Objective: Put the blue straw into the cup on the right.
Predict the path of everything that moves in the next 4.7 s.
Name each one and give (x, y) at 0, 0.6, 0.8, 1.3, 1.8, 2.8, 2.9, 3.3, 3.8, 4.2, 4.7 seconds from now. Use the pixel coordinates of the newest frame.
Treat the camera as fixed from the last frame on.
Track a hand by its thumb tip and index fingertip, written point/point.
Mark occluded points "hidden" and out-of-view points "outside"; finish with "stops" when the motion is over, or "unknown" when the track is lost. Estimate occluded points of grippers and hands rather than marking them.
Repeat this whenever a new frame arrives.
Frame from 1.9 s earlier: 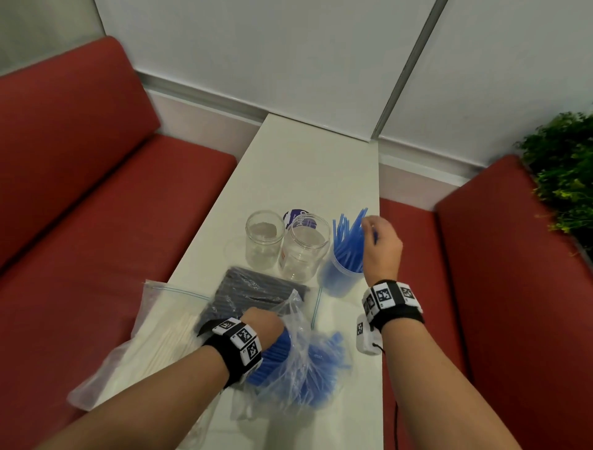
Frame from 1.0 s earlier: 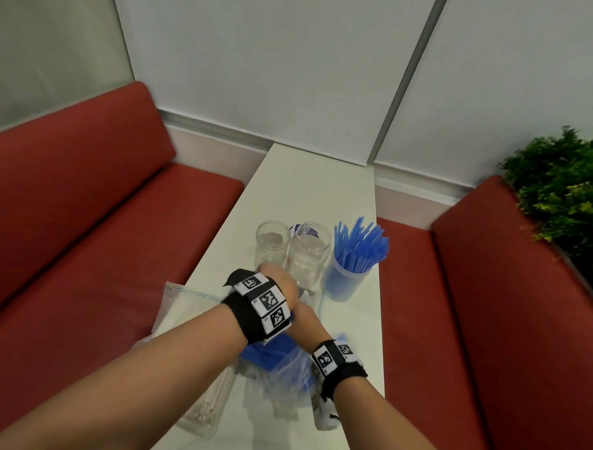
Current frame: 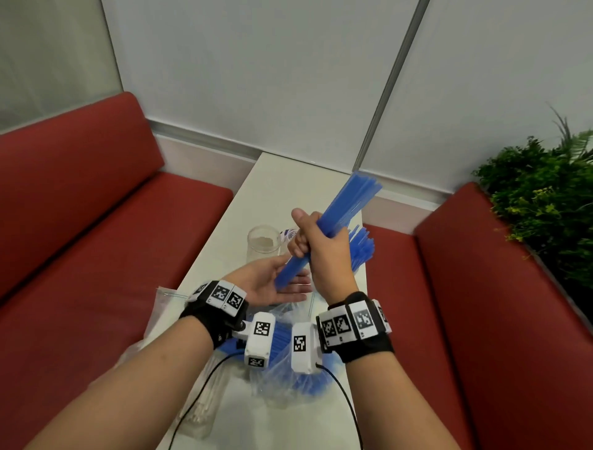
bunch of blue straws: (329, 228) (327, 244) (312, 273) (357, 242) (353, 240) (346, 250) hidden hidden hidden hidden hidden
bunch of blue straws: hidden hidden hidden hidden hidden hidden hidden hidden (282, 286) (307, 266) (327, 236)
left hand: (296, 259)/(307, 277) (306, 282)/(303, 291) (292, 298)/(294, 309) (283, 306)/(282, 316) (267, 346)/(277, 325) (264, 319)/(264, 322) (262, 319)/(262, 323) (268, 319)/(262, 311) (316, 261)/(291, 261) (280, 201)/(298, 220) (304, 273)/(304, 282)
right hand: (293, 213)/(311, 237) (292, 240)/(308, 259) (313, 226)/(327, 250) (362, 201)/(366, 222) (356, 202)/(358, 221) (351, 225)/(360, 217) (358, 221)/(359, 214) (295, 258)/(302, 236) (261, 293)/(270, 305) (283, 251)/(295, 271) (300, 223)/(309, 244)

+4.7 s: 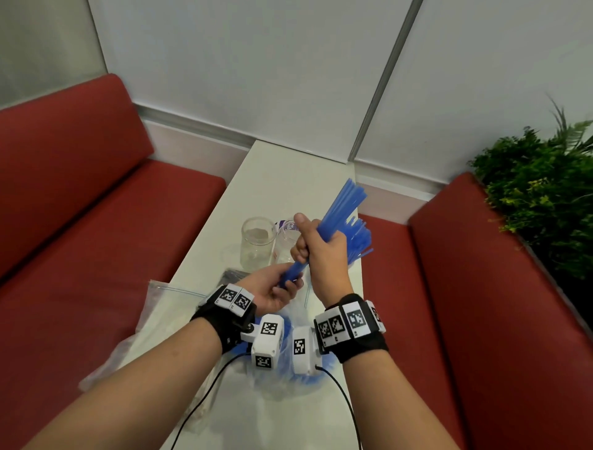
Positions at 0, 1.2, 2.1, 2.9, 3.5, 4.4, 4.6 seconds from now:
bunch of blue straws: (324, 230) (349, 241) (346, 239) hidden hidden hidden hidden
bunch of blue straws: hidden hidden hidden (273, 311) (295, 265) (312, 252) (313, 253)
left hand: (301, 267)/(301, 276) (272, 303)/(270, 312) (256, 318)/(262, 316) (259, 295)/(256, 291) (287, 190)/(303, 207) (305, 285)/(308, 298) (307, 286)/(307, 297)
right hand: (297, 216)/(307, 239) (355, 194)/(360, 218) (349, 208)/(351, 212) (267, 322)/(258, 296) (268, 253)/(281, 271) (289, 231)/(306, 251) (286, 242)/(304, 259)

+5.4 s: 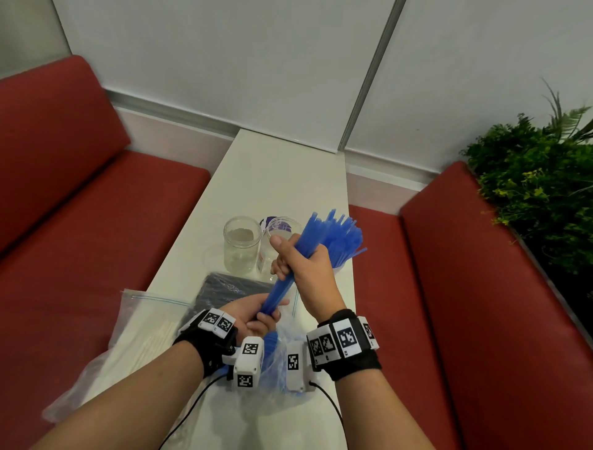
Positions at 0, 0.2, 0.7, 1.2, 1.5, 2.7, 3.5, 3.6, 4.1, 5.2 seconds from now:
bunch of blue straws: (292, 264) (289, 274) (353, 226) (337, 242) (337, 238) hidden hidden hidden hidden hidden
bunch of blue straws: hidden hidden hidden hidden hidden (264, 298) (323, 244) (322, 245) (289, 312) (349, 233)
left hand: (286, 302)/(280, 312) (273, 302)/(272, 310) (258, 319)/(261, 321) (251, 337)/(260, 321) (241, 323)/(247, 321) (307, 251)/(280, 264) (296, 289)/(292, 296) (298, 299)/(291, 305) (265, 322)/(262, 336) (257, 338)/(270, 331)
right hand: (272, 240)/(289, 263) (274, 246)/(288, 263) (351, 186)/(355, 211) (329, 216)/(332, 231) (349, 198)/(352, 195) (240, 295)/(249, 308) (286, 229)/(299, 262) (284, 231)/(296, 266) (303, 259)/(312, 295) (355, 183)/(353, 203)

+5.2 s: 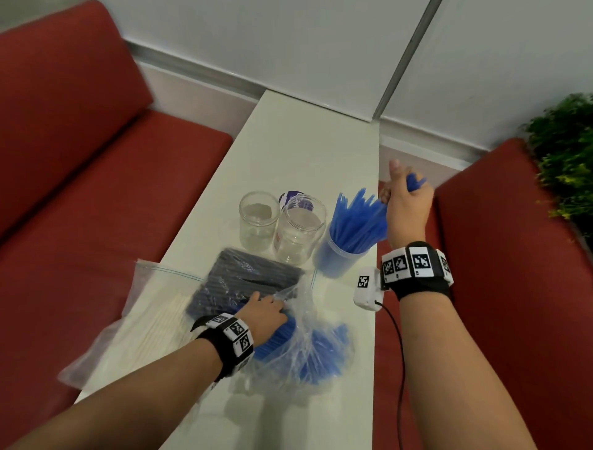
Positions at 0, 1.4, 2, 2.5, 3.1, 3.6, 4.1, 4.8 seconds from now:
bunch of blue straws: (380, 223) (359, 230) hidden hidden hidden hidden hidden hidden
single blue straw: hidden (360, 276) (341, 320) (373, 336) hidden hidden hidden hidden
bunch of blue straws: hidden hidden hidden hidden hidden (265, 301) (271, 288) (309, 207)
left hand: (268, 322)/(282, 315) (265, 315)/(268, 312) (257, 323)/(257, 317) (252, 328)/(257, 313) (250, 307)/(252, 304) (252, 279)/(250, 276) (313, 210)/(307, 239) (282, 238)/(304, 256)
right hand: (394, 162)/(388, 187) (375, 190)/(373, 181) (395, 230)/(400, 217) (350, 322)/(346, 299) (334, 292)/(331, 286) (244, 311)/(255, 307) (241, 255)/(261, 270) (281, 170)/(290, 198)

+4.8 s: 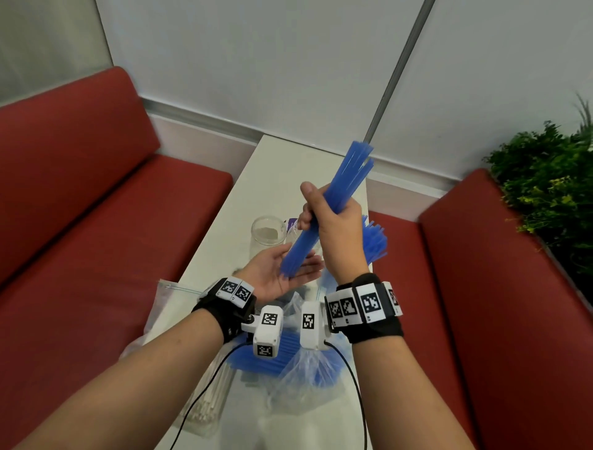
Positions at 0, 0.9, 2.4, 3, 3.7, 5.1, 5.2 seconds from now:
bunch of blue straws: (326, 210) (342, 249) (372, 224) (366, 230) (361, 232) (356, 254) hidden
left hand: (297, 245)/(317, 258) (294, 291)/(298, 302) (274, 337)/(279, 336) (280, 333)/(283, 332) (274, 337)/(277, 337) (270, 343)/(263, 335) (265, 343)/(259, 336)
right hand: (305, 185)/(312, 204) (338, 209)/(347, 229) (376, 189)/(375, 205) (364, 199)/(368, 213) (354, 205)/(360, 220) (358, 244)/(354, 226) (363, 236)/(365, 216)

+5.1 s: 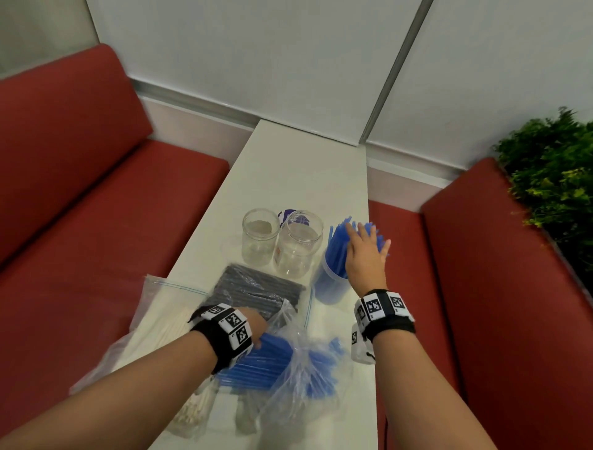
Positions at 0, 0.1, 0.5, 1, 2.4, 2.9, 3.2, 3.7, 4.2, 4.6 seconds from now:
bunch of blue straws: hidden hidden (266, 340) (267, 293) (340, 254) (391, 249) (386, 232) (371, 235) (363, 249) (363, 249)
single blue straw: hidden hidden hidden hidden hidden hidden hidden hidden (372, 266) (413, 224)
left hand: (259, 344)/(254, 335) (255, 344)/(248, 337) (241, 327)/(237, 311) (330, 242)/(289, 253) (318, 288)/(314, 295) (323, 272)/(330, 275) (324, 283)/(342, 272) (326, 278)/(341, 271) (323, 281)/(338, 275) (324, 277)/(336, 276)
right hand: (354, 242)/(350, 222) (360, 234)/(362, 212) (268, 298)/(282, 252) (245, 287)/(266, 303) (304, 244)/(319, 266) (378, 221)/(387, 243) (375, 210)/(382, 228) (360, 219)/(368, 216) (374, 231)/(366, 228) (420, 195)/(411, 197)

